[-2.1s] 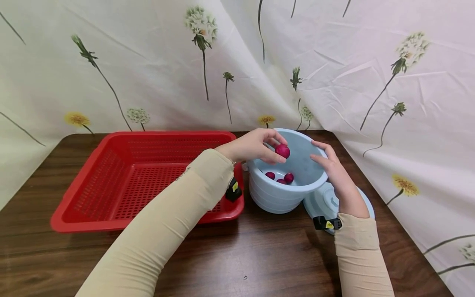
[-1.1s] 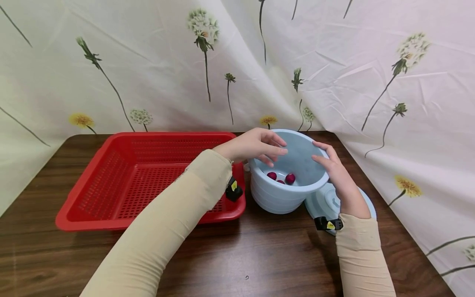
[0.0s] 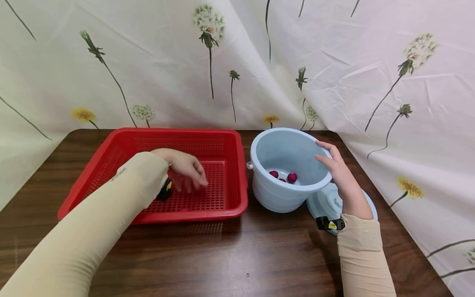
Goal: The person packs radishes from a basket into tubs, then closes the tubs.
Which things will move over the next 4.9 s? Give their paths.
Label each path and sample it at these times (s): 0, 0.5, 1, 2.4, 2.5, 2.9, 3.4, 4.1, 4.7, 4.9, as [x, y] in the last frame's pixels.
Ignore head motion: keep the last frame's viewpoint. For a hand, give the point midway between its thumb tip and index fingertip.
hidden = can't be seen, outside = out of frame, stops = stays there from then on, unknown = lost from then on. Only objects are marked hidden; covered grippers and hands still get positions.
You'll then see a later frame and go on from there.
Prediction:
red radish: hidden hidden hidden [169, 196] [171, 191] [185, 181] [224, 181] [276, 158] [295, 142] [295, 140]
left hand: [197, 185] [183, 205] [179, 212] [161, 198] [162, 193] [177, 184] [217, 182] [271, 162] [289, 142] [289, 140]

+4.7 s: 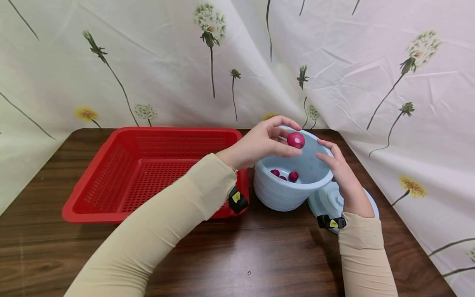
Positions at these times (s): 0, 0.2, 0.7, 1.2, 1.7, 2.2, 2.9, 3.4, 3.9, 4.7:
red radish: [295, 140] [296, 138] [292, 136] [292, 141] [292, 143] [285, 169] stops
left hand: [290, 140] [290, 139] [286, 136] [286, 142] [285, 143] [286, 143] [298, 134] [323, 157] [358, 188] [323, 183]
right hand: [309, 146] [309, 145] [309, 145] [309, 145] [309, 145] [309, 145] [331, 138] [348, 144] [354, 151] [349, 171]

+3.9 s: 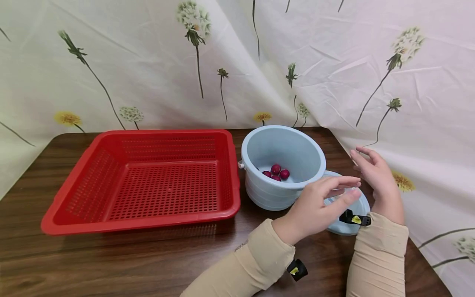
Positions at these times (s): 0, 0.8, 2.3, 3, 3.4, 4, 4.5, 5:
light blue round tub lid: [335, 199] [335, 199] [339, 194] [352, 178] [360, 168] [337, 149] [311, 141] [299, 140]
left hand: [348, 186] [314, 182] [328, 199] [347, 207] [358, 209] [325, 173] [282, 144] [256, 130]
right hand: [343, 149] [339, 168] [349, 170] [367, 155] [380, 145] [372, 130] [359, 125] [338, 126]

